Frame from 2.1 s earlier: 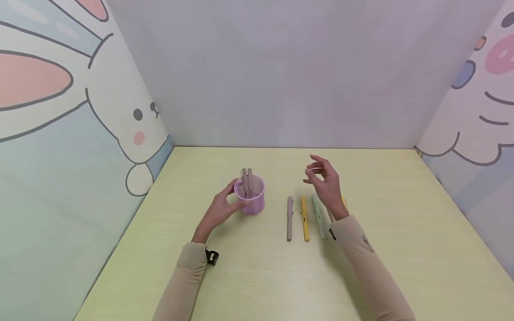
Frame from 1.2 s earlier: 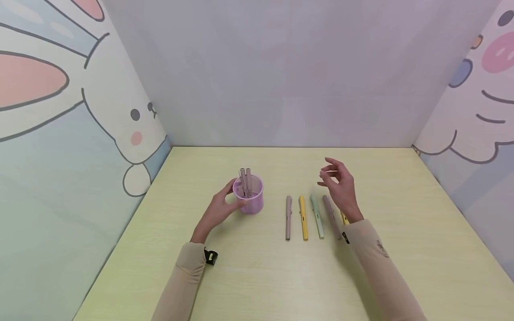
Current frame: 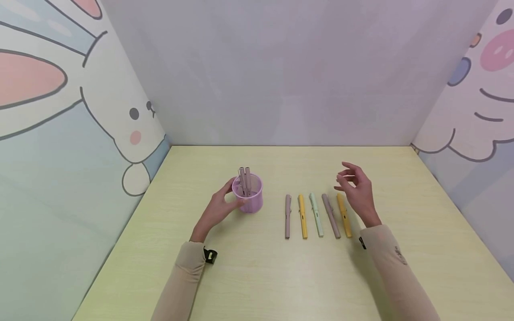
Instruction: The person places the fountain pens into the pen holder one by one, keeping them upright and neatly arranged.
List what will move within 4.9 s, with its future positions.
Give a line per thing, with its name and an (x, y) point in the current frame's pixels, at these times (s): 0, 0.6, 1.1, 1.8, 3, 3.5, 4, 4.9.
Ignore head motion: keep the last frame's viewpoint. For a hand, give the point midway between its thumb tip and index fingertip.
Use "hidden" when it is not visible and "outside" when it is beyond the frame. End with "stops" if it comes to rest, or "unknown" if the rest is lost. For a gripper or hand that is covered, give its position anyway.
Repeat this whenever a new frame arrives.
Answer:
right hand: (343, 171) (349, 174) (352, 177) (352, 183) (349, 196) (347, 198) (345, 199) (344, 203)

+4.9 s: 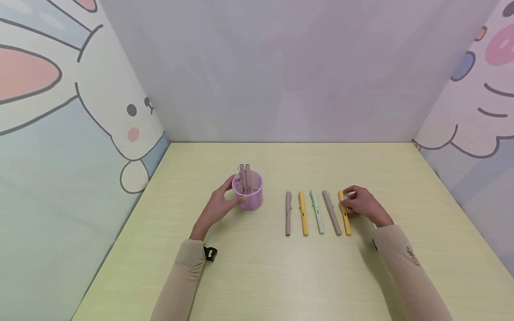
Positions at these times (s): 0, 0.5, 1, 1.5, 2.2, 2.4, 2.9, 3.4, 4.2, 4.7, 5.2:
yellow fountain pen: (345, 213) (346, 213) (346, 212) (346, 209) (344, 199) (344, 198) (342, 193) (337, 189) (327, 186) (319, 182) (307, 181)
right hand: (345, 200) (347, 200) (348, 200) (348, 195) (349, 184) (349, 183) (348, 177) (344, 175) (334, 172) (324, 169) (313, 166)

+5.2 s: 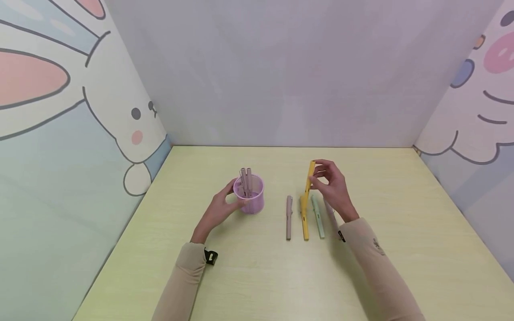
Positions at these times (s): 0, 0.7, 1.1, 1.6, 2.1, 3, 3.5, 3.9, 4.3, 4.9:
yellow fountain pen: (308, 185) (298, 183) (292, 181) (285, 178) (278, 176) (269, 172) (267, 170) (264, 174) (262, 177) (254, 186)
right hand: (314, 170) (303, 168) (296, 168) (289, 164) (283, 162) (275, 157) (274, 156) (270, 160) (266, 163) (272, 163)

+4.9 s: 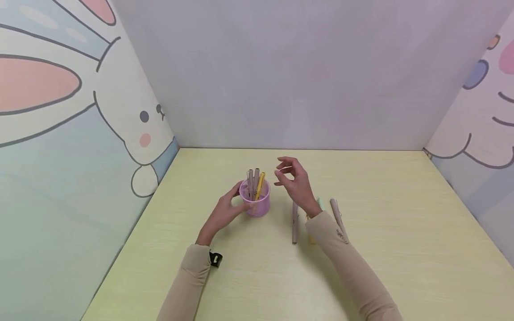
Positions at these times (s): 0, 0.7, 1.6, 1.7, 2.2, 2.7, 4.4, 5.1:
right hand: (278, 166) (290, 165) (314, 166) (317, 166) (331, 167) (341, 172) (347, 190) (345, 196)

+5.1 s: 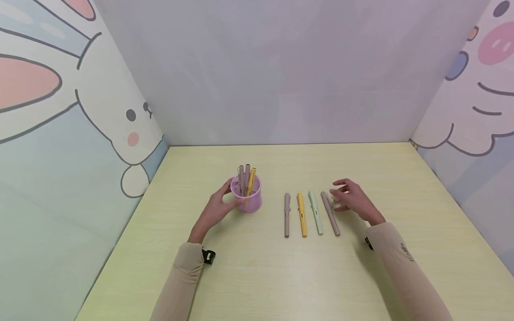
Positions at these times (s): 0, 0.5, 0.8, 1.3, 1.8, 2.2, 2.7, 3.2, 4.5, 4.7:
mauve-gray fountain pen: (330, 214) (330, 214) (330, 214) (330, 214) (330, 214) (330, 213) (331, 213) (330, 207) (316, 187) (314, 186)
right hand: (335, 188) (333, 191) (330, 192) (329, 195) (327, 199) (327, 200) (329, 199) (331, 190) (321, 172) (318, 171)

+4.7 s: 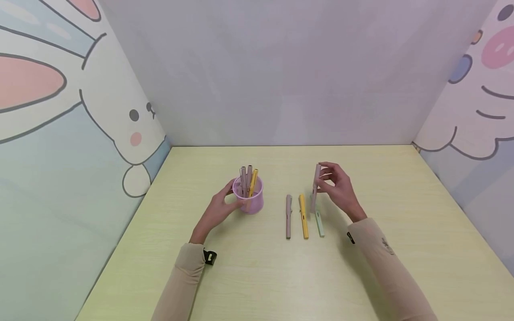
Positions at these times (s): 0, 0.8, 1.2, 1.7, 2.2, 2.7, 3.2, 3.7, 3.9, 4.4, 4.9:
mauve-gray fountain pen: (316, 188) (298, 181) (289, 179) (280, 176) (274, 173) (270, 173) (269, 170) (265, 173) (263, 176) (258, 186) (258, 186)
right hand: (320, 173) (303, 167) (294, 164) (285, 160) (279, 159) (275, 158) (276, 156) (272, 159) (270, 162) (270, 165) (282, 164)

